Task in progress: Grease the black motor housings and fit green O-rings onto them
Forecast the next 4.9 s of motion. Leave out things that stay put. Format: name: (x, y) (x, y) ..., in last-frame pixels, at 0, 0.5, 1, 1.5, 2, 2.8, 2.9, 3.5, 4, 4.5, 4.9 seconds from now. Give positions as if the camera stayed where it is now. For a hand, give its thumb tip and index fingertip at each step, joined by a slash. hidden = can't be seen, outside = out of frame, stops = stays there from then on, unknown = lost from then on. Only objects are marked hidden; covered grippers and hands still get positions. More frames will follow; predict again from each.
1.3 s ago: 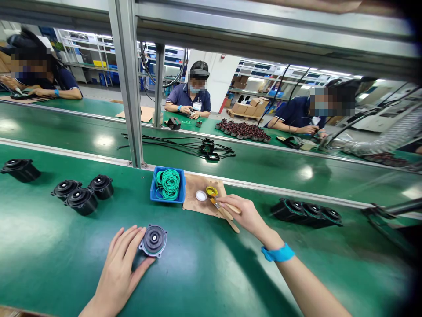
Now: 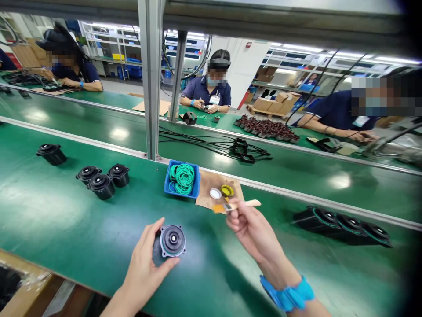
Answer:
wooden-handled brush: (236, 206) (206, 232) (209, 226) (217, 229) (216, 239) (207, 291) (200, 296) (244, 250) (205, 239) (267, 206) (324, 188)
black motor housing: (172, 240) (173, 243) (174, 249) (176, 256) (173, 255) (170, 252) (169, 252) (173, 253) (180, 257) (242, 216) (291, 210)
left hand: (171, 250)/(164, 220) (177, 255)/(167, 228) (174, 262)/(169, 231) (178, 262)/(173, 241) (163, 259)/(173, 249) (161, 257)/(169, 243) (161, 258)/(167, 242) (177, 271)/(165, 238) (181, 269)/(164, 237) (189, 260)/(178, 232) (162, 244)/(163, 222)
right hand: (238, 200)/(230, 203) (202, 223)/(200, 235) (204, 222)/(201, 231) (208, 223)/(205, 232) (200, 235)/(200, 248) (189, 282)/(184, 285) (187, 289)/(183, 293) (228, 243)/(212, 243) (176, 311)/(194, 252) (242, 222)/(253, 213) (286, 203)/(297, 201)

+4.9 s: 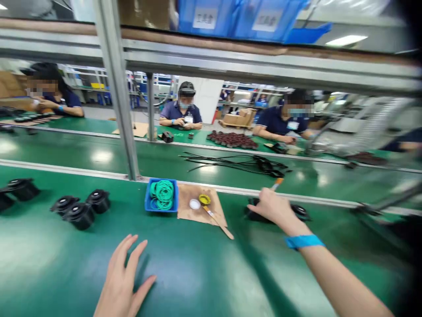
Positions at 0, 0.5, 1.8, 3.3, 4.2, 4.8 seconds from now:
wooden-handled brush: (274, 187) (237, 189) (163, 218) (180, 255) (173, 234) (173, 231)
black motor housing: (98, 201) (100, 201) (147, 254) (148, 250) (144, 259) (144, 259)
green O-ring: hidden hidden (146, 246) (150, 251) (149, 258) (149, 259)
left hand: (146, 266)/(145, 242) (103, 206)/(106, 189) (152, 272)/(141, 236) (144, 264)/(147, 261) (157, 273)/(141, 248) (157, 274)/(141, 249)
right hand: (254, 204)/(260, 201) (218, 201)/(227, 195) (145, 229)/(160, 229) (167, 260)/(165, 271) (163, 228)/(168, 251) (163, 227)/(170, 253)

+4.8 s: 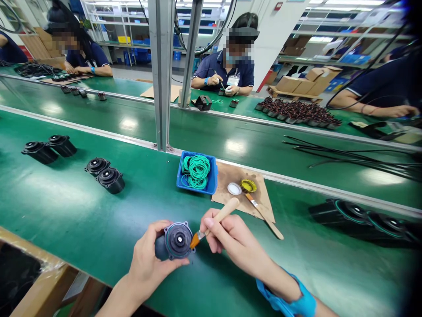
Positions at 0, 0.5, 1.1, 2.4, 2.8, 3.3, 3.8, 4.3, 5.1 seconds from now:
wooden-handled brush: (215, 222) (221, 222) (227, 226) (192, 265) (237, 227) (206, 239) (346, 189) (211, 160) (200, 214)
black motor housing: (175, 241) (179, 247) (176, 242) (175, 241) (181, 249) (189, 243) (314, 203) stops
black motor housing: (111, 180) (111, 180) (111, 180) (111, 180) (111, 180) (111, 180) (111, 180) (110, 182) (175, 239)
green O-ring: (179, 240) (182, 246) (179, 247) (179, 241) (185, 248) (191, 242) (263, 219) (320, 201) (320, 201)
left hand: (188, 258)/(170, 226) (190, 262)/(174, 230) (177, 247)/(171, 237) (183, 251)/(171, 228) (189, 271)/(181, 231) (176, 257)/(173, 219) (171, 245)/(168, 217) (114, 183)/(112, 168) (177, 254)/(162, 217)
right hand: (204, 217)/(207, 244) (208, 220)/(209, 246) (210, 222)/(208, 246) (194, 283)/(198, 292) (219, 220)/(209, 226) (191, 257)/(202, 242) (308, 193)/(321, 195) (207, 166)/(207, 170) (178, 220)/(196, 222)

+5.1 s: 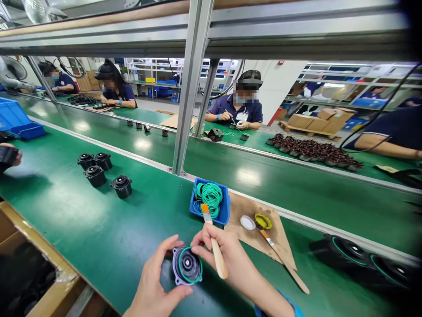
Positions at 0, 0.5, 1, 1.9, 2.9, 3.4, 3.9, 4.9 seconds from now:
wooden-handled brush: (214, 241) (215, 262) (223, 283) (236, 264) (233, 263) (242, 270) (240, 283) outside
black motor housing: (187, 266) (185, 267) (186, 265) (183, 270) (187, 280) (193, 284) (197, 286) (193, 289)
green O-ring: (190, 265) (187, 268) (187, 265) (185, 269) (189, 280) (196, 291) (201, 296) (197, 290)
left hand: (187, 285)/(176, 239) (192, 298)/(182, 249) (174, 273)/(178, 269) (189, 284)/(177, 255) (195, 295)/(181, 263) (194, 290)/(188, 273) (187, 292)/(197, 278) (197, 303)/(190, 272)
right hand: (193, 244)/(210, 249) (196, 293)/(211, 274) (210, 295)/(193, 289) (227, 253)/(217, 274) (220, 257)/(218, 285) (224, 258)/(228, 297) (215, 275)/(214, 291) (229, 312)/outside

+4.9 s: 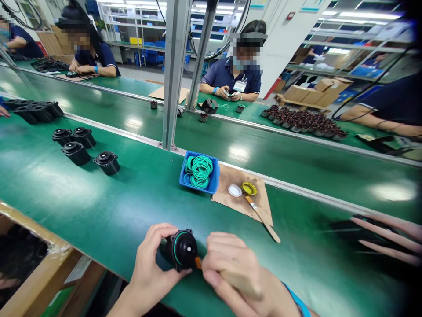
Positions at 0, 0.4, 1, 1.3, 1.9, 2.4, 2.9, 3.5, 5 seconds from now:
wooden-handled brush: (228, 277) (223, 252) (233, 229) (230, 253) (230, 256) (233, 260) (223, 279) (224, 245) (323, 212)
black motor housing: (180, 249) (184, 249) (183, 253) (181, 255) (182, 267) (171, 251) (172, 245) (180, 252) (294, 220)
green O-ring: (185, 249) (190, 250) (186, 256) (182, 260) (184, 271) (171, 250) (174, 244) (187, 254) (298, 219)
left hand: (185, 259)/(178, 235) (180, 254)/(185, 242) (180, 254)/(181, 242) (185, 262)/(179, 243) (189, 281)/(181, 250) (184, 273)/(166, 234) (176, 253)/(162, 234) (172, 254)/(182, 244) unknown
right hand: (211, 267)/(208, 288) (208, 250)/(206, 275) (220, 222)/(215, 246) (222, 263)/(207, 263) (222, 265)/(206, 269) (219, 261)/(204, 263) (203, 269)/(197, 279) (211, 236)/(210, 269) (286, 222)/(302, 215)

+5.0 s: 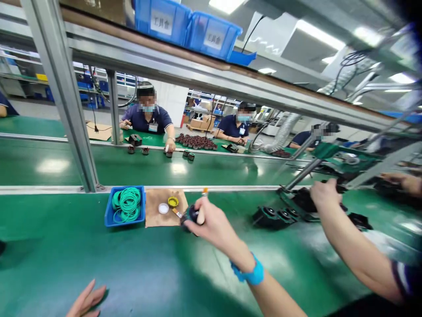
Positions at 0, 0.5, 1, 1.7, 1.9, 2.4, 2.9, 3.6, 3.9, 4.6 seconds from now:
wooden-handled brush: (202, 204) (142, 224) (46, 256) outside (8, 236) (101, 261) (137, 192) (136, 259) (144, 270) hidden
black motor housing: outside outside outside outside outside (77, 280) (87, 270) stops
black motor housing: outside outside outside outside outside (34, 275) stops
black motor housing: outside outside outside outside outside outside (105, 316) (125, 312) (123, 312) (134, 310)
green O-ring: hidden hidden hidden hidden hidden hidden hidden (115, 310) (116, 310) (131, 306)

